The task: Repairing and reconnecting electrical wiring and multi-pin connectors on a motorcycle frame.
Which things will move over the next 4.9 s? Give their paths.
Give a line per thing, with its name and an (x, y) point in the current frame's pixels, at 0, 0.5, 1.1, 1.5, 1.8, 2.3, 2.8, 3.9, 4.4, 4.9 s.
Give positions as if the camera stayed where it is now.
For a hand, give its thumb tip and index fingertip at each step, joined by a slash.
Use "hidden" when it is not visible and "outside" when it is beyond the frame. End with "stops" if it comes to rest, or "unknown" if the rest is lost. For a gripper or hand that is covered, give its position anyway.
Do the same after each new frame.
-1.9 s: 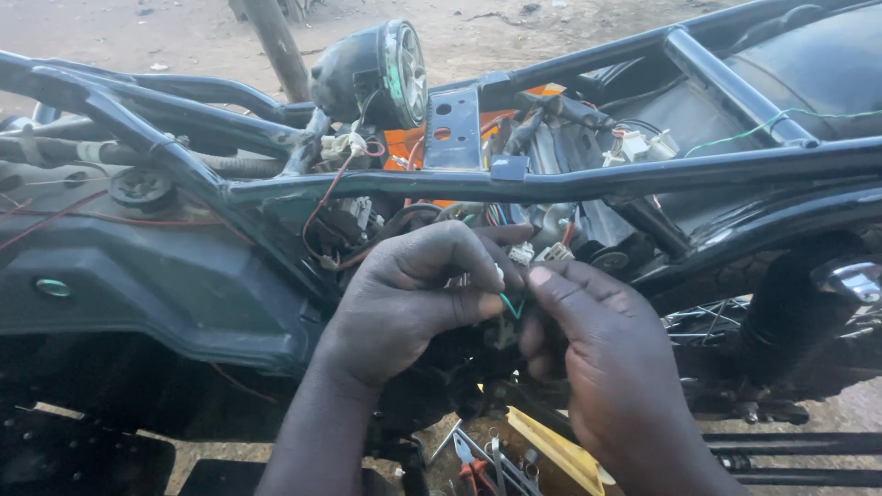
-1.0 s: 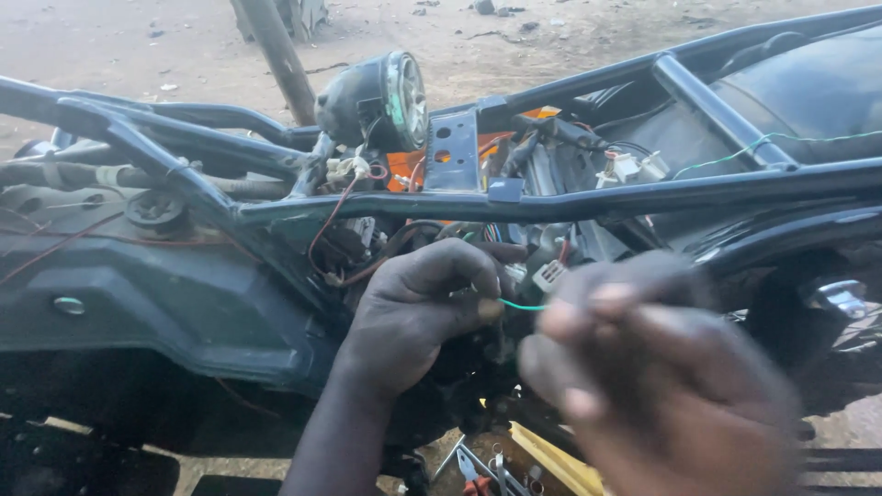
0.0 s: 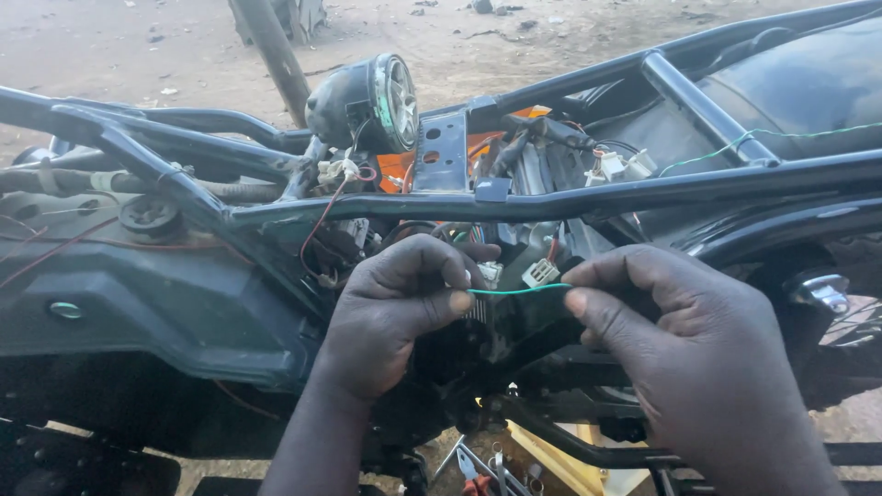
short green wire: (520, 291) (509, 302) (507, 291) (509, 295) (512, 304) (520, 315) (528, 295) (519, 288) (534, 297) (518, 287)
left hand: (472, 305)/(460, 288) (474, 308)/(466, 289) (466, 300)/(454, 281) (467, 298)/(452, 284) (467, 299)/(455, 283) (476, 303)/(461, 290) (474, 303)/(466, 287) (472, 304)/(460, 287) (479, 317)/(473, 300) (470, 298)/(456, 283)
right hand: (574, 300)/(569, 292) (656, 303)/(645, 326) (567, 308)/(560, 292) (561, 315)/(564, 321) (573, 330)/(570, 336) (580, 345)/(583, 363) (603, 291)/(597, 335) (582, 293)/(572, 289) (610, 282)/(596, 334) (559, 315)/(553, 330)

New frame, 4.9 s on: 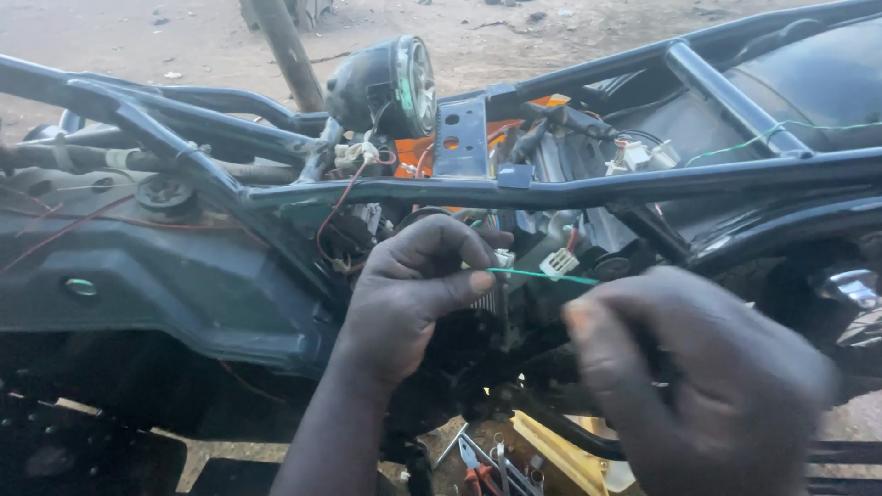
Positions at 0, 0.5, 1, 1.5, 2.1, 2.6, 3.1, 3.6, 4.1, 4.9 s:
short green wire: (542, 276) (531, 285) (533, 279) (538, 284) (540, 293) (539, 292) (533, 287) (534, 282) (544, 288) (545, 294)
white multi-pin connector with multicoloured wires: (503, 258) (504, 256) (515, 252) (516, 256) (521, 260) stops
left hand: (492, 285)/(478, 270) (504, 293)/(489, 282) (501, 287)/(486, 275) (499, 286)/(484, 275) (507, 298)/(489, 290) (509, 298)/(493, 291) (507, 292)/(494, 285) (510, 288)/(497, 277) (508, 295)/(492, 282) (513, 299)/(496, 290)
right hand: (589, 302)/(582, 318) (561, 276)/(550, 258) (553, 272)/(559, 269) (554, 282)/(561, 276) (550, 277)/(558, 279) (544, 273)/(552, 274) (541, 268)/(541, 270) (535, 266)/(540, 271) (553, 274)/(562, 271) (548, 274)/(556, 273)

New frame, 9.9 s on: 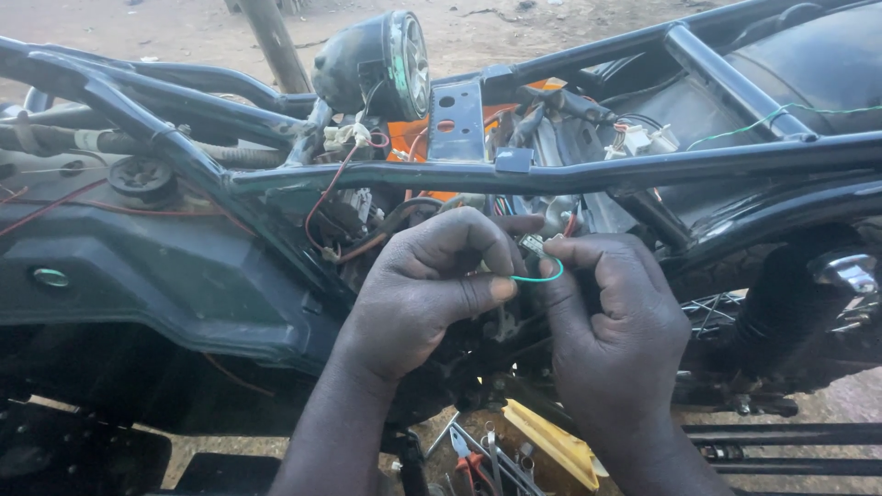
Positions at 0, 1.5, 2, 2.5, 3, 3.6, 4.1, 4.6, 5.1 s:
short green wire: (547, 280) (557, 265) (541, 255) (542, 266) (542, 265) (549, 271) (552, 279) stops
white multi-pin connector with multicoloured wires: (532, 244) (537, 227) (537, 233) (530, 234) (534, 236) (537, 242) (537, 247) stops
left hand: (516, 287)/(499, 280) (520, 275)/(506, 259) (502, 265)/(485, 253) (509, 272)/(492, 260) (507, 272)/(491, 255) (510, 279)/(494, 265) (515, 287)/(502, 274) (518, 292)/(505, 278) (521, 294)/(508, 283)
right hand: (546, 258)/(550, 249) (547, 238)/(556, 238) (551, 248)/(560, 244) (540, 261)/(547, 257) (559, 263)/(559, 246) (564, 256)/(570, 253) (563, 259)/(569, 255) (564, 258)/(568, 254) (557, 261)/(559, 257)

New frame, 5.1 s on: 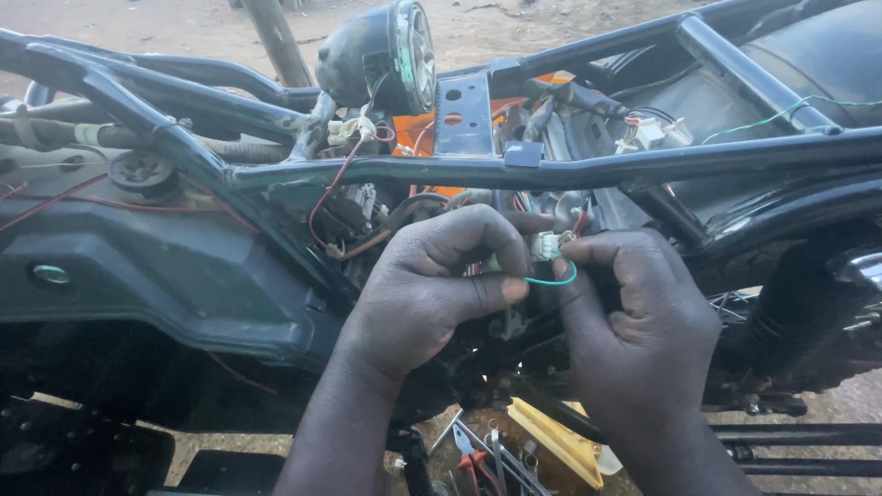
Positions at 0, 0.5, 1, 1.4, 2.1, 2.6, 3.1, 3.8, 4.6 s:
right hand: (565, 257)/(568, 254) (562, 255)/(563, 249) (581, 258)/(576, 251) (578, 256)/(576, 245) (565, 254)/(565, 250) (562, 252)/(559, 250) (573, 252)/(569, 245) (569, 252)/(569, 247) (561, 259)/(575, 231)

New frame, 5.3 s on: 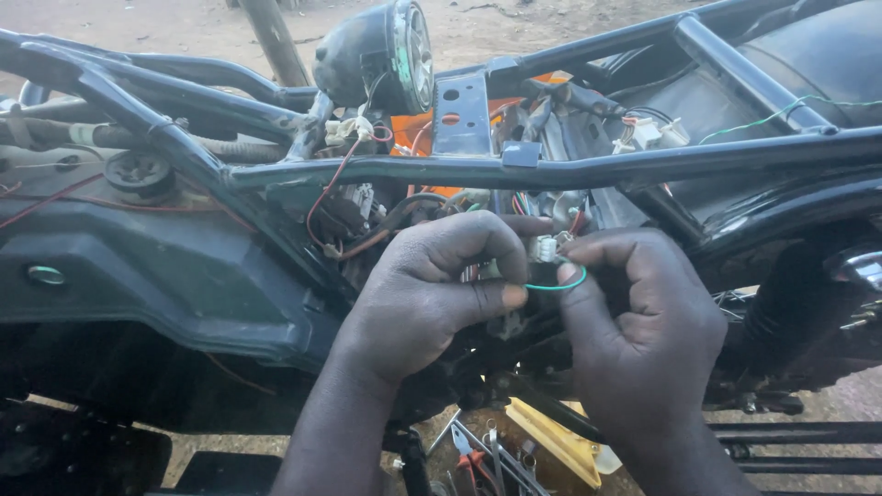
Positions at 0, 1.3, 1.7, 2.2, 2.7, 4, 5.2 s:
right hand: (577, 262)/(575, 260) (567, 273)/(565, 270) (563, 263)/(564, 256) (564, 262)/(565, 263) (567, 259)/(565, 255) (557, 257)/(560, 257) (563, 251)/(564, 242)

